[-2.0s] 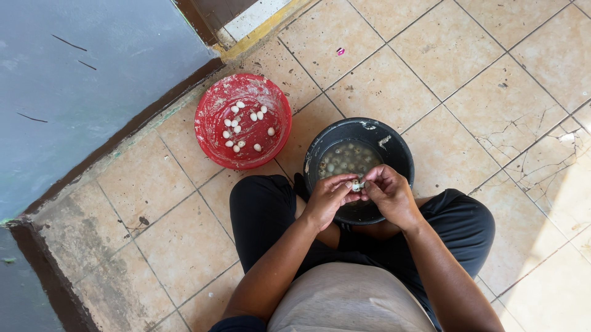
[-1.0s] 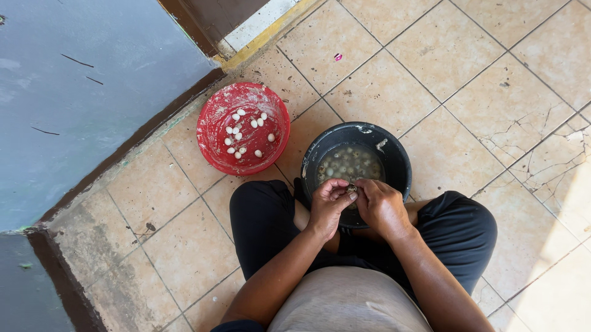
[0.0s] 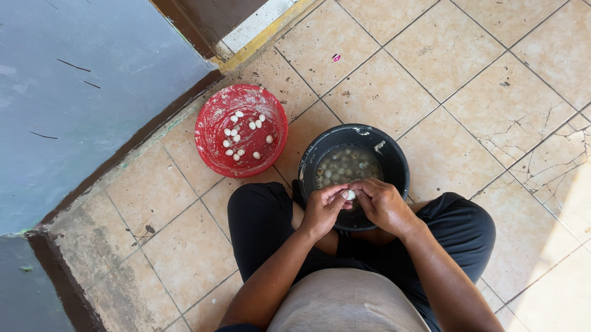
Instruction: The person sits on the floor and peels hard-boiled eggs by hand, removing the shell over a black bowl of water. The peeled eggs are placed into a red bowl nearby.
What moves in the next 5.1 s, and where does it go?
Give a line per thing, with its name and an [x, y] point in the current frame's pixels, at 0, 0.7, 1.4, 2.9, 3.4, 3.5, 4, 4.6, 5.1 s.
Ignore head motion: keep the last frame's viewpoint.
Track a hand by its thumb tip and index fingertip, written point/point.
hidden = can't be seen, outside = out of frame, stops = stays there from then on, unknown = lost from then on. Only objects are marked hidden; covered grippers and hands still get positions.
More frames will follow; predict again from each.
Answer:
right hand: [354, 193]/[351, 186] [353, 188]/[353, 179] [363, 185]/[360, 181] [356, 196]/[353, 192] [358, 198]/[355, 193] [360, 194]/[359, 190] [351, 195]/[350, 188] stops

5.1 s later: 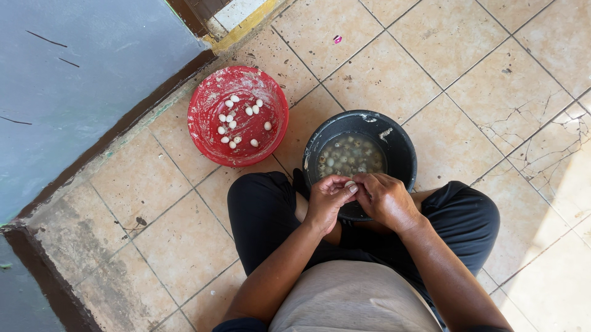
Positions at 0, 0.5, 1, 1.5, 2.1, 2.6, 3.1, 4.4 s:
small hard-boiled quail egg: [351, 185] [353, 187] [362, 187] [363, 187] [356, 184] [356, 183] [347, 179] [346, 176]
left hand: [353, 186]/[353, 180] [353, 193]/[356, 179] [358, 191]/[364, 177] [361, 192]/[365, 177] [357, 188]/[358, 174] [360, 192]/[359, 169] [344, 180]/[351, 169] [344, 179]/[351, 172]
right hand: [356, 187]/[357, 178] [367, 184]/[361, 178] [368, 190]/[368, 182] [369, 187]/[369, 183] [363, 186]/[365, 177] [366, 184]/[366, 179] [387, 171]/[384, 167] [351, 186]/[351, 176]

